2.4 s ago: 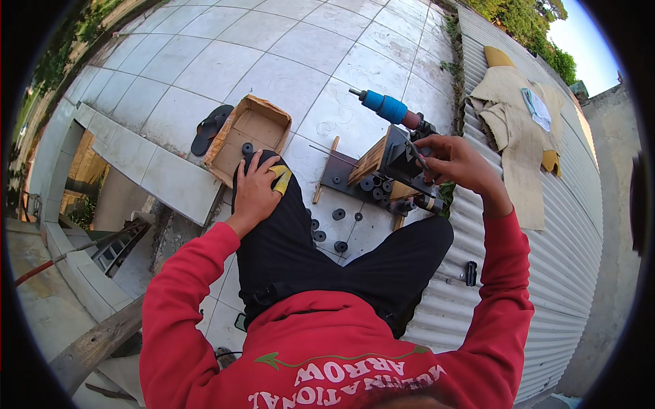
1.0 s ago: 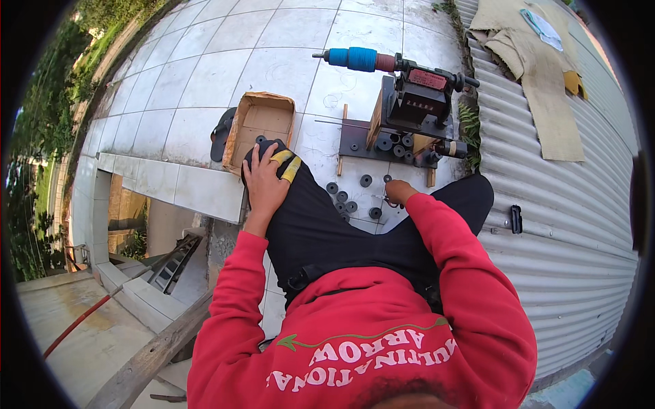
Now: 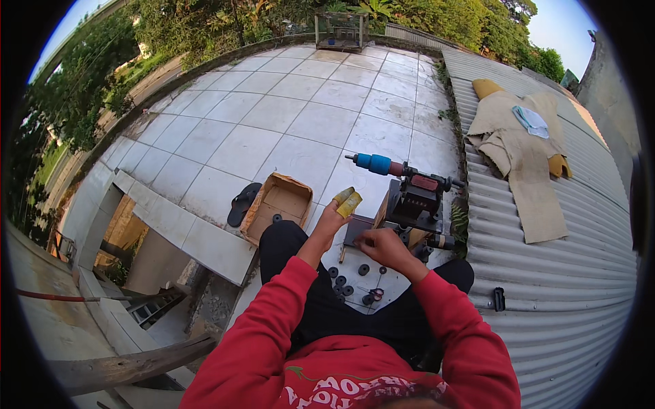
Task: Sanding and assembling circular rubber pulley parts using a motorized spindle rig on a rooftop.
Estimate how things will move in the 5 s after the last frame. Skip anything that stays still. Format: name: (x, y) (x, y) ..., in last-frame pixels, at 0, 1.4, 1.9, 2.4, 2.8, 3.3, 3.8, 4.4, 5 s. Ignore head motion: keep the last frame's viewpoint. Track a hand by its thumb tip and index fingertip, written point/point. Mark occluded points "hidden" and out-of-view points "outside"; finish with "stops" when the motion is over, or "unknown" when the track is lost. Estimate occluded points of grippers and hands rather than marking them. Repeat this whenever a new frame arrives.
left hand: (349, 205)/(352, 196) (358, 169)/(364, 159) (363, 170)/(368, 157) (360, 169)/(366, 160) (362, 168)/(367, 158) (365, 169)/(369, 156) (361, 168)/(365, 158) (364, 167)/(370, 158) (348, 172)/(354, 161)
right hand: (360, 244)/(358, 239) (342, 159)/(348, 157) (341, 158)/(349, 153) (347, 168)/(356, 157) (341, 158)/(347, 148) (339, 165)/(344, 153) (338, 170)/(343, 159) (339, 159)/(344, 146) (343, 162)/(349, 155)

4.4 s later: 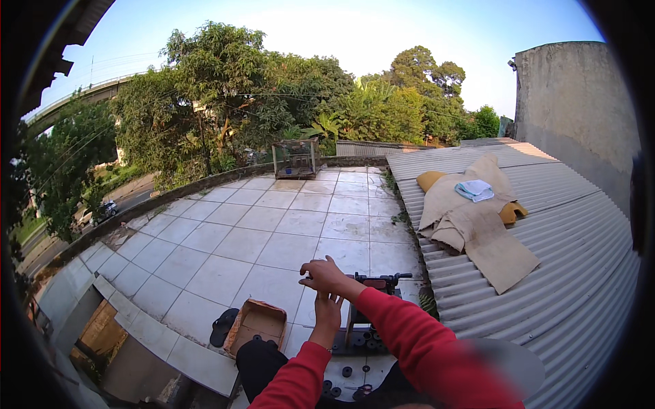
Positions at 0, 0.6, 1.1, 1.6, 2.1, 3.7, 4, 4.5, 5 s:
left hand: (321, 284)/(326, 276) (309, 291)/(313, 281) (289, 290)/(294, 280) (282, 296)/(292, 291) (289, 285)/(304, 278) (292, 277)/(302, 269) (306, 274)/(308, 268) (315, 274)/(318, 271) (301, 274)/(306, 274)
right hand: (300, 281)/(302, 269) (303, 283)/(307, 276) (310, 279)/(311, 275) (310, 279)/(312, 275) (319, 277)/(320, 273) (318, 276)/(319, 271) (319, 277)/(320, 272) (320, 278)/(322, 271) (342, 285)/(335, 262)

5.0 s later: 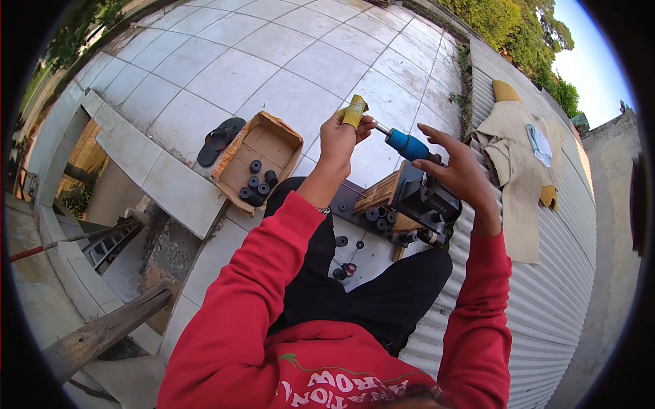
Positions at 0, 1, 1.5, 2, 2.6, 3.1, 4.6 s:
small blue thread spool: (397, 140) (375, 125) (281, 106) (291, 186) (320, 240) (326, 251) (416, 312)
large blue thread spool: (414, 149) (393, 137) (334, 104) (410, 261) (384, 331) (386, 308) (435, 314)
left hand: (360, 112)/(366, 114) (356, 100)/(365, 100) (254, 95)/(262, 86) (279, 160)/(290, 159) (320, 218)/(327, 214) (324, 229)/(330, 230) (311, 221)/(318, 216)
right hand: (418, 164)/(423, 125) (396, 155)/(401, 126) (340, 123)/(338, 90) (407, 278)/(408, 248) (380, 335)/(388, 327) (379, 308)/(390, 307) (427, 320)/(414, 314)

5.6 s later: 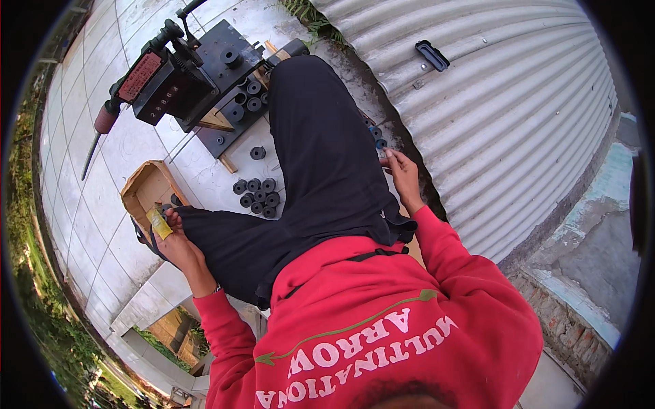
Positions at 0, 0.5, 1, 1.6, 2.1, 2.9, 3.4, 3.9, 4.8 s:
dark red thread spool: (105, 120) (105, 120) (119, 105) (115, 107) (101, 141) (132, 205) (302, 169) (397, 154) (389, 153)
left hand: (159, 219)/(161, 210) (213, 177)/(221, 171) (225, 172)/(231, 162) (227, 168)/(235, 160) (165, 175)/(170, 164) (179, 171)/(178, 160) (167, 184)/(172, 177) (150, 191)/(153, 185) (159, 223)/(158, 213)
right hand: (388, 155)/(384, 149) (233, 99)/(213, 69) (129, 106)/(122, 98) (126, 108)/(122, 99) (112, 139)/(101, 136) (126, 183)/(129, 205) (319, 149)/(297, 168) (391, 161)/(399, 143) (382, 158)/(396, 144)

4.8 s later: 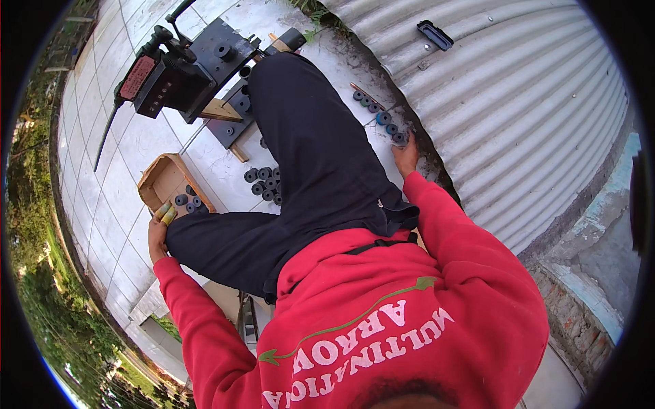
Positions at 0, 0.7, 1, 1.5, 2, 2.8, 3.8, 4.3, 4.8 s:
red-handled scissors: (300, 147) (300, 147) (300, 147) (298, 147) (300, 149) (287, 155) stops
empty black spool: (303, 158) (303, 158) (303, 158) (303, 158) (304, 159) (208, 188) (96, 176) (95, 164) (103, 129)
left hand: (172, 213)/(171, 203) (180, 194)/(175, 187) (175, 198)/(173, 187) (172, 191)/(168, 180) (173, 186)/(172, 172) (237, 189)/(220, 169) (117, 171)/(108, 164) (116, 157)/(113, 151) (139, 117)/(133, 109)
right hand: (394, 144)/(407, 129) (335, 62)/(332, 43) (280, 141)/(271, 140) (316, 160)/(304, 140) (319, 162)/(305, 147) (233, 182)/(224, 169) (219, 166)/(216, 162) (230, 177)/(230, 171) (261, 159)/(259, 148)

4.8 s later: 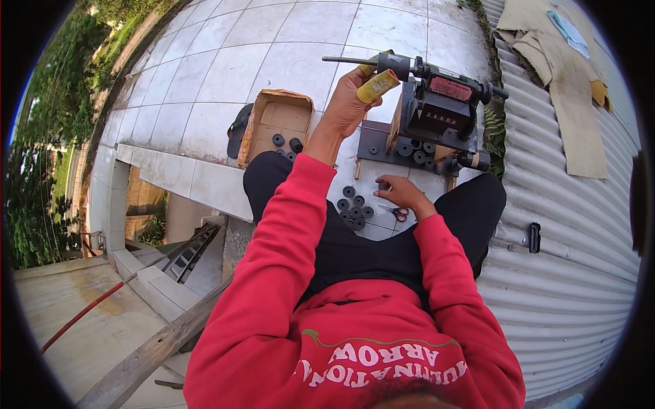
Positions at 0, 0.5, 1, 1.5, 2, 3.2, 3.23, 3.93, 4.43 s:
empty black spool: (384, 185) (384, 185) (388, 184) (360, 168) (295, 85) hidden hidden (383, 66) (383, 66)
empty black spool: (358, 201) (358, 201) (358, 201) (358, 201) (358, 201) (358, 201) (358, 201) (356, 193) (344, 183)
left hand: (391, 87)/(384, 70) (378, 98)/(374, 85) (338, 161)/(346, 163) (354, 191)/(348, 161) (289, 102)/(288, 97) (287, 168)/(293, 173) (289, 170)/(295, 174) (287, 161)/(293, 168) (296, 162)/(301, 159)
right hand: (375, 194)/(377, 184) (398, 181)/(397, 172) (392, 191)/(385, 175) (368, 183)/(367, 156) (354, 180)/(357, 152) (368, 200)/(367, 191) (367, 202)/(366, 191) (362, 198)/(359, 187) (358, 180)/(354, 172)

